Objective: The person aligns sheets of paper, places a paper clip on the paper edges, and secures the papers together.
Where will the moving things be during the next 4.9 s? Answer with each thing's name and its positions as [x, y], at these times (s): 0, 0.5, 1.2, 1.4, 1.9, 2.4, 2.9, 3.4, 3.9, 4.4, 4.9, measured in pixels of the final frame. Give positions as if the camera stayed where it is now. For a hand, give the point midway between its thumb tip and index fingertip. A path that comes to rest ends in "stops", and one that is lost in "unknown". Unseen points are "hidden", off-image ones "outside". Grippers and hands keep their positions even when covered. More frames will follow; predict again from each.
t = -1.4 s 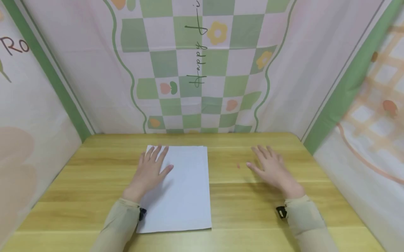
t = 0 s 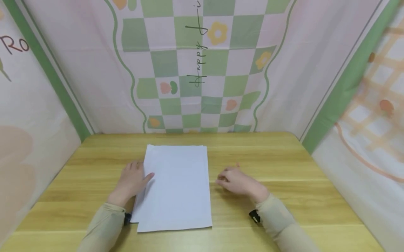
left hand: [155, 168] [153, 175] [155, 175] [156, 175] [160, 178] [163, 180] [165, 174] [169, 173] [167, 171] stops
right hand: [225, 182] [218, 183] [216, 179] [215, 177] [217, 176] [216, 174] [217, 172] [216, 172] stops

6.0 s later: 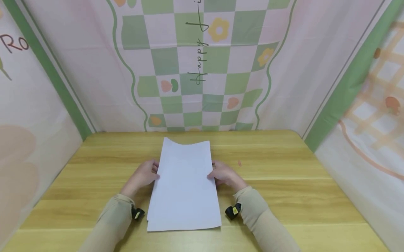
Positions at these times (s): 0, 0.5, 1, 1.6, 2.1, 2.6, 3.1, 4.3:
stack of white paper sheets: [185, 182] [185, 179] [183, 169] [182, 161] [181, 155] [182, 151] [182, 147] [182, 143]
left hand: [168, 171] [167, 167] [164, 159] [162, 153] [161, 148] [160, 146] stops
right hand: [217, 171] [218, 168] [215, 159] [216, 149] [216, 147] [217, 144] [218, 138] [219, 137]

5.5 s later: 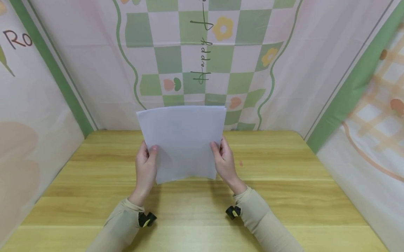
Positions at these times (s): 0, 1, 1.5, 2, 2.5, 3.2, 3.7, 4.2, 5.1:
left hand: [164, 142] [167, 149] [168, 152] [169, 153] [170, 155] [171, 158] [171, 158] [171, 159] [169, 152]
right hand: [221, 137] [216, 143] [215, 150] [216, 150] [215, 151] [216, 158] [216, 160] [217, 159] [216, 153]

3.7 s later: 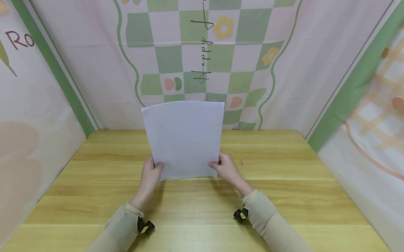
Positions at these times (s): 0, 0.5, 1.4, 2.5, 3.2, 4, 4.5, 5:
left hand: [171, 157] [172, 158] [170, 151] [169, 149] [167, 147] [167, 144] [166, 141] [166, 140]
right hand: [217, 159] [218, 158] [217, 152] [216, 148] [216, 144] [217, 140] [218, 135] [219, 134]

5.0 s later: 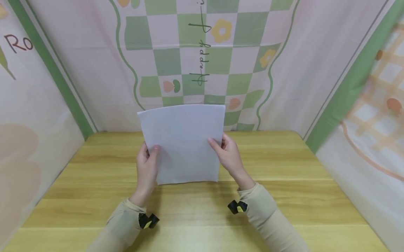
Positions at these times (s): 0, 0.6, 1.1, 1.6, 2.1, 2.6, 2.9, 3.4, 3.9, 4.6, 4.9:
left hand: [165, 142] [164, 140] [164, 139] [164, 138] [163, 136] [163, 133] [162, 132] [162, 131] [161, 127] stops
right hand: [218, 136] [217, 134] [217, 134] [217, 133] [218, 130] [218, 127] [218, 126] stops

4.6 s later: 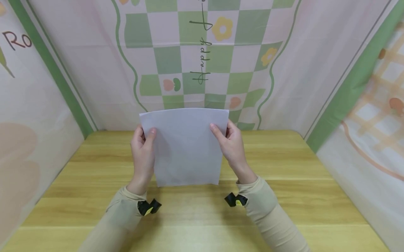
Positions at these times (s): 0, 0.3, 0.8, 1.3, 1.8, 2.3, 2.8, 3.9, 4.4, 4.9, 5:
left hand: [162, 125] [161, 126] [161, 127] [158, 126] [156, 124] [152, 122] stops
right hand: [220, 123] [220, 122] [219, 123] [222, 124] [223, 125] [224, 127] [227, 129] [237, 135] [238, 139] [240, 144] [240, 144]

